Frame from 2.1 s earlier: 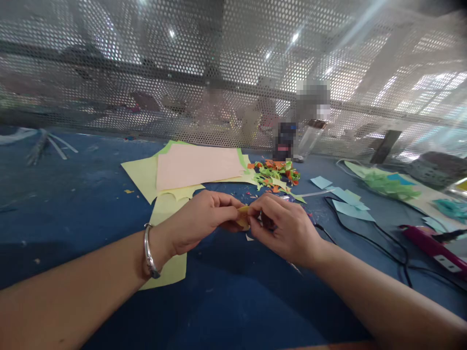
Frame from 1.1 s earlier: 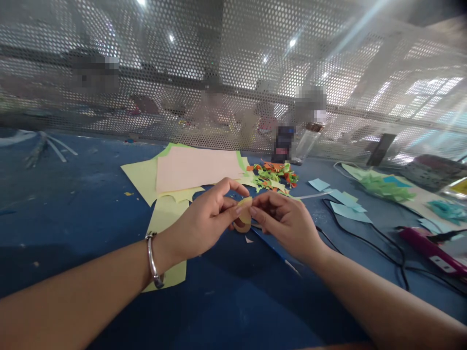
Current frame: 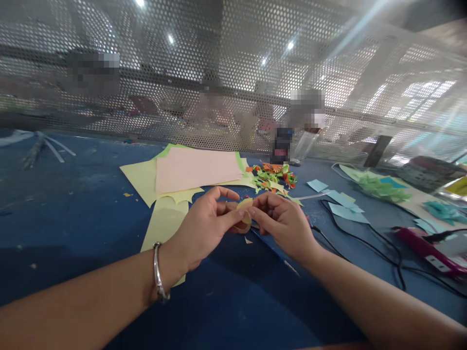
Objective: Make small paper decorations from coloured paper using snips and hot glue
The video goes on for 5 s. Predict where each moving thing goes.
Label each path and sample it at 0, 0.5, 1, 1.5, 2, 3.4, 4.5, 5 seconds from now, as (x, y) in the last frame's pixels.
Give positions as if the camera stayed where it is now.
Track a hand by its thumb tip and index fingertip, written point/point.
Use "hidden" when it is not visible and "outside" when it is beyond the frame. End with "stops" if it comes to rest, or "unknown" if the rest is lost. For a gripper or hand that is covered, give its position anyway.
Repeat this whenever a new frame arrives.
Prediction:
small yellow paper piece: (244, 206) (246, 207) (244, 207) (239, 210) (237, 212) (229, 191) (222, 182) (228, 186)
blue hot glue gun: hidden hidden hidden hidden hidden (281, 204) (295, 168) (304, 156)
left hand: (254, 207)/(241, 200) (250, 205)/(246, 209) (255, 209)/(246, 210) (248, 212)/(238, 202) (238, 215)/(229, 202) (230, 195)/(225, 193) (224, 185)/(219, 185) (230, 190)/(225, 190)
right hand: (248, 208)/(251, 213) (247, 209)/(253, 214) (248, 209)/(251, 214) (246, 217)/(247, 220) (246, 221)/(243, 221) (279, 194)/(283, 198) (302, 170)/(300, 183) (309, 163)/(303, 179)

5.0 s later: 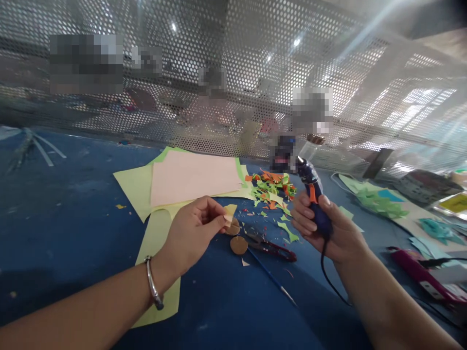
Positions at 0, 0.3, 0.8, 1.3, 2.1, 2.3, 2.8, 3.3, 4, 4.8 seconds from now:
small yellow paper piece: (229, 213) (234, 216) (227, 209) (228, 210) (229, 210) (230, 210) (228, 209) (227, 207) (243, 232) (245, 244)
blue hot glue gun: (312, 187) (300, 189) (287, 204) (279, 211) (276, 214) (276, 215) (277, 213) (276, 207) (263, 217) (263, 217)
left hand: (231, 217)/(226, 217) (234, 220)/(230, 220) (226, 215)/(222, 214) (227, 215)/(224, 214) (227, 217)/(225, 214) (227, 216)/(225, 214) (228, 215)/(225, 214) (226, 212)/(223, 211) (245, 234)/(239, 224) (249, 246)/(248, 232)
right hand: (316, 197)/(308, 209) (295, 208)/(306, 223) (276, 225)/(284, 235) (274, 233)/(284, 246) (271, 230)/(287, 250) (271, 229)/(288, 249) (271, 229)/(285, 248) (270, 222)/(286, 237) (269, 220)/(270, 219) (255, 249)/(248, 251)

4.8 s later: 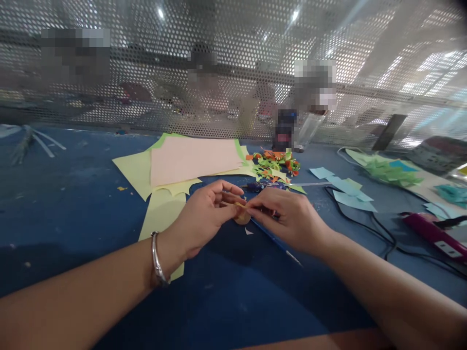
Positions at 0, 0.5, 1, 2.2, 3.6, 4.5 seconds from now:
small yellow paper piece: (242, 206) (243, 208) (245, 206) (245, 199) stops
left hand: (245, 207)/(244, 195) (248, 204)/(242, 199) (245, 209)/(244, 198) (251, 198)/(246, 199) (252, 197)/(251, 194) (254, 205)/(251, 196)
right hand: (252, 210)/(245, 213) (250, 215)/(245, 215) (255, 209)/(253, 213) (256, 207)/(253, 209) stops

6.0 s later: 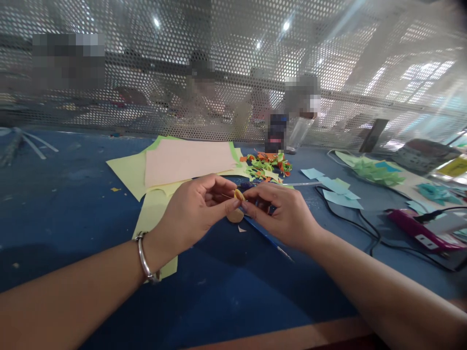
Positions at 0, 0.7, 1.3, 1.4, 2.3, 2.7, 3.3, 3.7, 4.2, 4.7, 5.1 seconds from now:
small yellow paper piece: (239, 196) (238, 201) (239, 202) (239, 202) (240, 200) (238, 199) (235, 202) (234, 200) (235, 198) (224, 189) (219, 183)
blue hot glue gun: (252, 186) (252, 186) (252, 186) (252, 186) (252, 186) (252, 186) (252, 186) (252, 186) (252, 186) (252, 186) (267, 190)
left hand: (244, 204)/(239, 191) (240, 210)/(244, 192) (245, 211)/(245, 193) (245, 212)/(245, 193) (244, 206)/(243, 191) (242, 199)/(239, 190) (235, 198)/(232, 191) (232, 201)/(230, 190) (236, 197)/(232, 187) (222, 191)/(216, 172) (220, 184)/(207, 167)
right hand: (244, 205)/(241, 204) (244, 206)/(241, 207) (244, 205)/(241, 208) (244, 205)/(242, 207) (245, 204)/(245, 207) (244, 205)/(244, 206) (242, 208)/(240, 204) (241, 211)/(240, 205) (245, 203)/(242, 207) (277, 191)/(291, 198) (273, 199)/(282, 200)

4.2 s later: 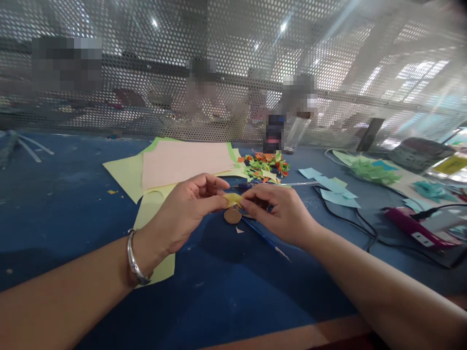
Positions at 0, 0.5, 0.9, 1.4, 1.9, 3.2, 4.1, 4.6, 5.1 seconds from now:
small yellow paper piece: (232, 199) (221, 190) (216, 184) (212, 180) (216, 186) (217, 186) (215, 194) stops
blue hot glue gun: (250, 186) (250, 186) (264, 190) (274, 167) (300, 124) (292, 149) (252, 183) stops
left hand: (233, 198)/(229, 188) (219, 192)/(212, 173) (217, 185)/(204, 168) (213, 181)/(200, 165) (215, 188)/(204, 170) (214, 186)/(211, 179) (214, 190)/(213, 183) (214, 190)/(213, 183) (214, 192)/(212, 188)
right hand: (242, 204)/(239, 208) (275, 191)/(289, 198) (271, 199)/(280, 200) (278, 176)/(286, 177) (311, 142)/(303, 156) (281, 172)/(291, 180) (258, 199)/(264, 203) stops

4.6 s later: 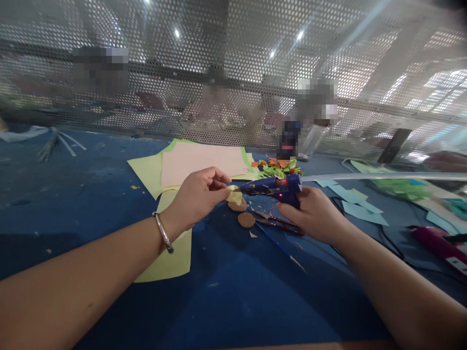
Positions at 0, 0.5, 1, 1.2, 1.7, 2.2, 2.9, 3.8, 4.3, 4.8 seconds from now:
small yellow paper piece: (234, 196) (235, 196) (234, 197) (235, 198) (237, 197) (240, 199) (254, 206) (255, 203) (248, 226) (238, 230)
blue hot glue gun: (277, 187) (278, 187) (280, 185) (281, 183) (283, 181) (268, 191) stops
left hand: (234, 191)/(233, 184) (233, 193)/(231, 189) (234, 193)/(232, 191) (234, 194)/(232, 192) (236, 193)/(234, 190) (240, 198)/(236, 190) (254, 203)/(249, 199) (256, 205)/(252, 199) (232, 183)/(231, 180) (192, 181)/(187, 179)
right hand: (277, 204)/(287, 209) (278, 204)/(286, 209) (280, 201)/(293, 210) (280, 200)/(298, 210) (276, 196)/(291, 207) (270, 195)/(278, 201) (264, 206)/(264, 213) (259, 207)/(260, 213) (254, 229)/(258, 235) (250, 228)/(256, 235)

